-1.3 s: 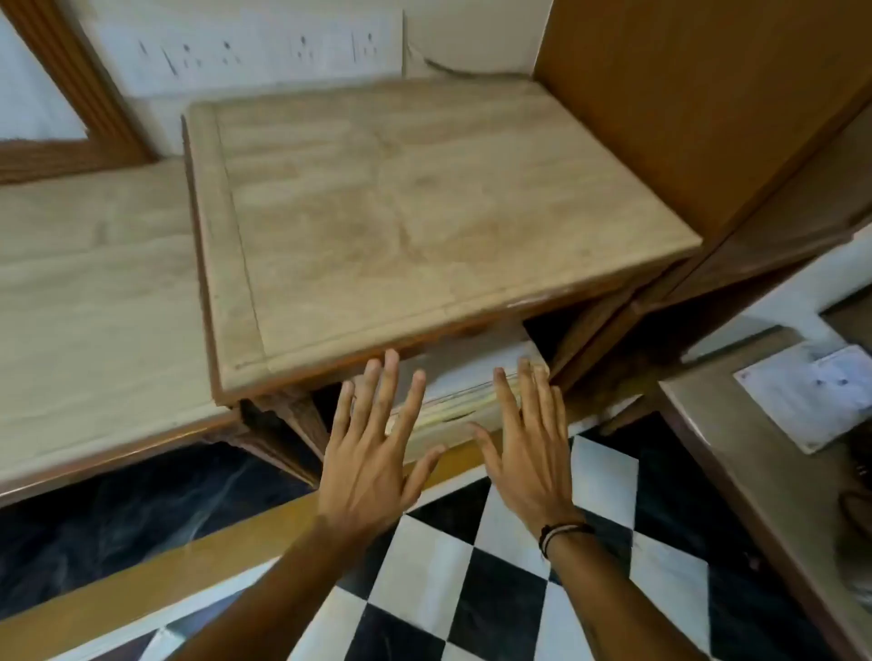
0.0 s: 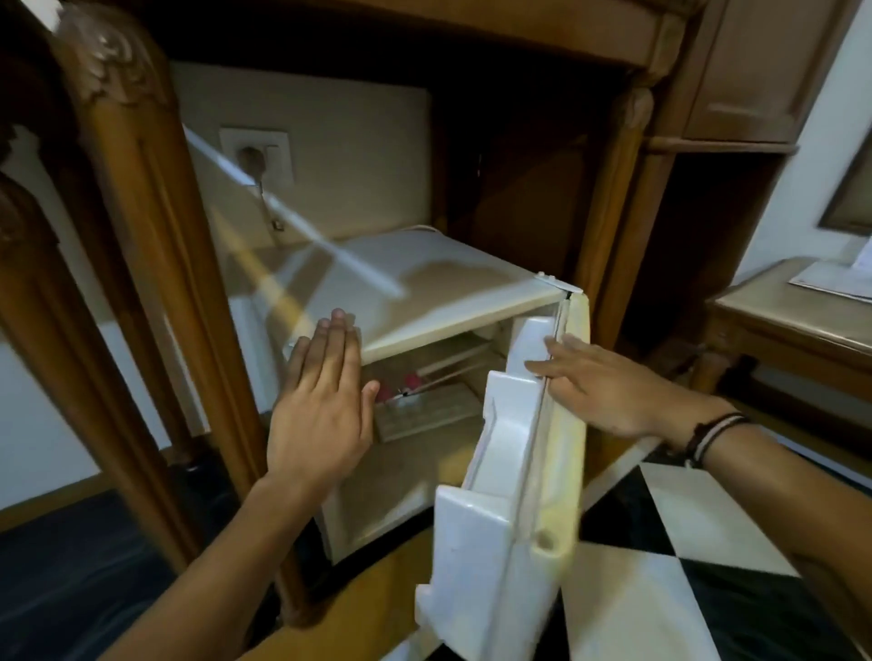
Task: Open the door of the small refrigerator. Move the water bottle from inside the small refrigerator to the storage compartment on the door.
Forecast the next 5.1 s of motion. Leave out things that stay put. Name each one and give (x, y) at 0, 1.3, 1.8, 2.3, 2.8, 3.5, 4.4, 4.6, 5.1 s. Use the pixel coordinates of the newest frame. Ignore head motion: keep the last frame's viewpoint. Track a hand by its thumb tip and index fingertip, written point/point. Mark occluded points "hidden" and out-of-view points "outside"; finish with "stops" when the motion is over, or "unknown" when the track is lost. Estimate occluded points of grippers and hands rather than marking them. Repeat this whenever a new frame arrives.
small refrigerator door: (525, 491) (726, 474) stops
clear water bottle with pink cap: hidden (589, 511) (552, 450) (561, 443) (549, 441) stops
clear water bottle with pink cap: (399, 371) (399, 371) (399, 371) (399, 371) (407, 369) (435, 377) (597, 474) (590, 466) (575, 476)
left hand: (371, 378)/(347, 323) (375, 385)/(338, 327) (375, 385)/(340, 327) (361, 378)/(334, 320) (369, 370)/(341, 321) (351, 385)/(321, 330) (347, 343)/(328, 319) (347, 345)/(331, 328) (347, 345)/(335, 326)
right hand: (550, 372)/(528, 358) (644, 548)/(636, 511) (573, 422)/(565, 402) (561, 400)/(571, 382) (424, 387)/(430, 383) (472, 379)/(474, 364) (603, 411)/(584, 398) (599, 407)/(577, 393) (536, 409)/(544, 402)

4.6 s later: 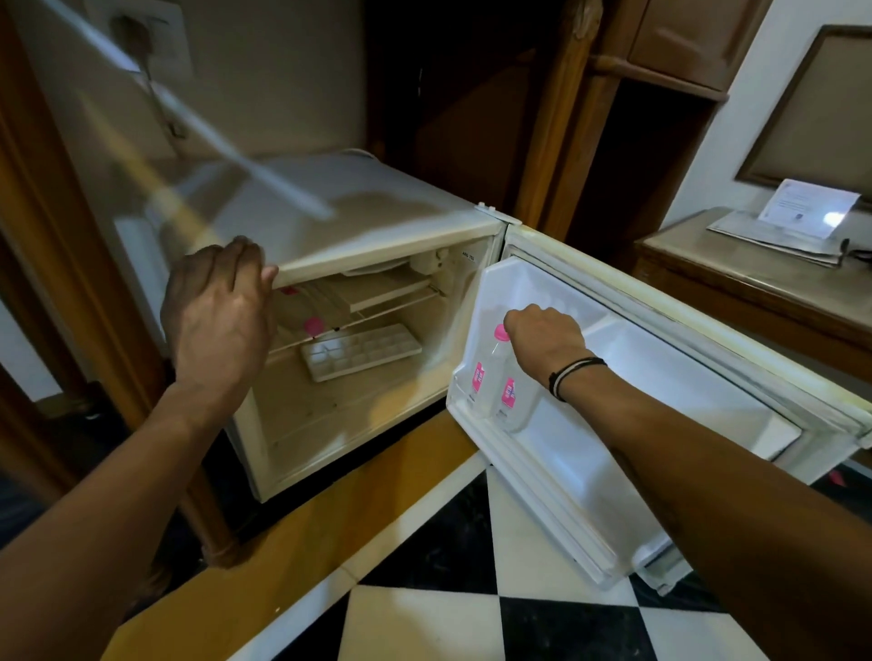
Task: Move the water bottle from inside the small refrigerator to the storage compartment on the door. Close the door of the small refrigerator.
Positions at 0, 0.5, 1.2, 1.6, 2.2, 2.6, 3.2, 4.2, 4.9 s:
small refrigerator door: (647, 402) (647, 402) (647, 402) (647, 402) (647, 402) (647, 402) (647, 402) (525, 432) (372, 365)
clear water bottle with pink cap: (518, 388) (503, 398) (489, 390) (489, 390) (489, 390) (489, 390) (489, 390) (489, 390) hidden
clear water bottle with pink cap: (298, 311) (298, 311) (300, 309) (321, 312) (516, 401) (536, 420) (538, 428) (538, 428) hidden
left hand: (260, 263)/(240, 245) (261, 263)/(246, 243) (256, 261)/(247, 247) (257, 260)/(245, 244) (263, 265)/(247, 252) (261, 268)/(244, 249) (260, 271)/(246, 252) (263, 270)/(250, 269) (274, 237)/(265, 247)
right hand: (530, 337)/(511, 324) (470, 340)/(478, 334) (303, 320)/(317, 326) (361, 318)/(364, 309) (524, 348)/(519, 334) (529, 367)/(519, 352) (534, 333)/(542, 293) (464, 313)/(513, 306) (380, 249)/(378, 229)

